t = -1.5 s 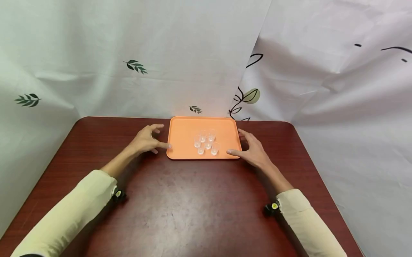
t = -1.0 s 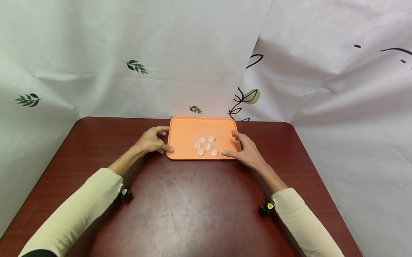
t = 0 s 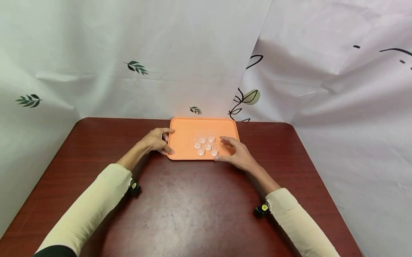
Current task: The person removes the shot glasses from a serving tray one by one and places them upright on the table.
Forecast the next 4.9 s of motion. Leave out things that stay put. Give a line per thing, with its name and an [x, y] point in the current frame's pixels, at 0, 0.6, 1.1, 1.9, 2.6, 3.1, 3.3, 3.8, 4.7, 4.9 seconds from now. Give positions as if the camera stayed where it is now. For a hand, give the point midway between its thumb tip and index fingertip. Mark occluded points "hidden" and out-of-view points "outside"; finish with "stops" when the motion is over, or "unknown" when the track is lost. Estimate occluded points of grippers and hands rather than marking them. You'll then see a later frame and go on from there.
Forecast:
clear shot glass: [215, 151] [216, 150] [221, 148] [241, 131] [241, 127] [244, 126] stops
right hand: [214, 148] [212, 151] [218, 147] [240, 129] [241, 124] [244, 124] [244, 124] [249, 129] [245, 137] [243, 138]

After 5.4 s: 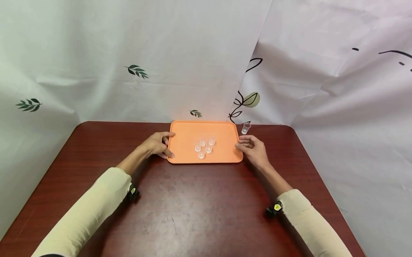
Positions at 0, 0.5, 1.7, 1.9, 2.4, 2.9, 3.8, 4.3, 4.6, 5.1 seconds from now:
clear shot glass: [212, 141] [212, 141] [212, 141] [212, 141] [215, 142] [223, 142] [247, 136] [254, 134] [255, 133] [256, 130]
right hand: [235, 142] [227, 140] [212, 139] [212, 138] [213, 139] [221, 138] [247, 134] [255, 131] [256, 130] [257, 128]

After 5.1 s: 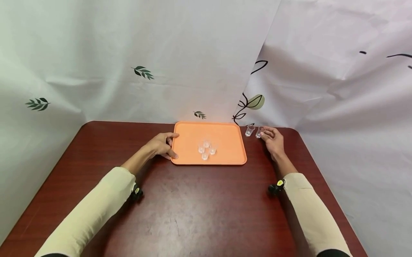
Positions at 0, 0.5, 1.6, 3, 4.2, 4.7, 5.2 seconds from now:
clear shot glass: [213, 150] [213, 150] [213, 150] [213, 150] [220, 148] [233, 148] [252, 142]
right hand: [261, 130] [263, 132] [246, 141] [213, 147] [218, 145] [232, 143] [253, 139]

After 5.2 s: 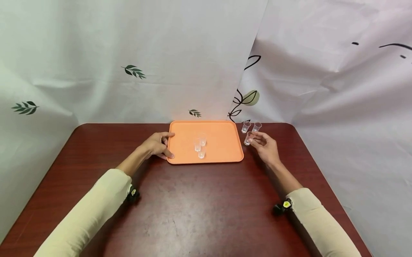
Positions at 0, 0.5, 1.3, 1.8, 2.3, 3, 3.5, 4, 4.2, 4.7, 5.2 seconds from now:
clear shot glass: [248, 139] [262, 137] [268, 131] stops
right hand: [249, 136] [263, 134] [269, 129] [270, 130] [269, 140] [240, 147] [218, 152] [205, 152] [201, 152] stops

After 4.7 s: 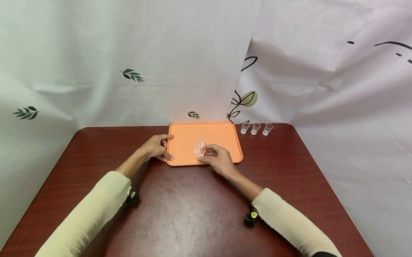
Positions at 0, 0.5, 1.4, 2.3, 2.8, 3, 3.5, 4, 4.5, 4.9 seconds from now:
clear shot glass: [201, 153] [202, 153] [230, 145] [248, 140] stops
right hand: [197, 154] [197, 154] [227, 142] [246, 136] [246, 135] [247, 136] [250, 142] [243, 143] [231, 142] [217, 142]

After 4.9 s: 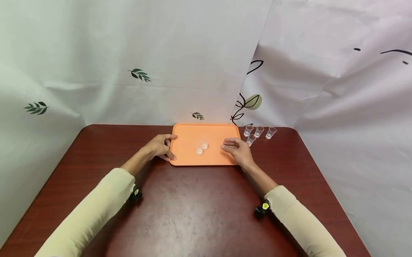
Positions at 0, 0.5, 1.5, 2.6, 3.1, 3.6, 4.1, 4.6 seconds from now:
clear shot glass: [205, 144] [205, 144] [212, 145] [247, 149] [259, 147] [262, 144] stops
right hand: [220, 143] [206, 142] [209, 142] [248, 146] [261, 145] [264, 142] stops

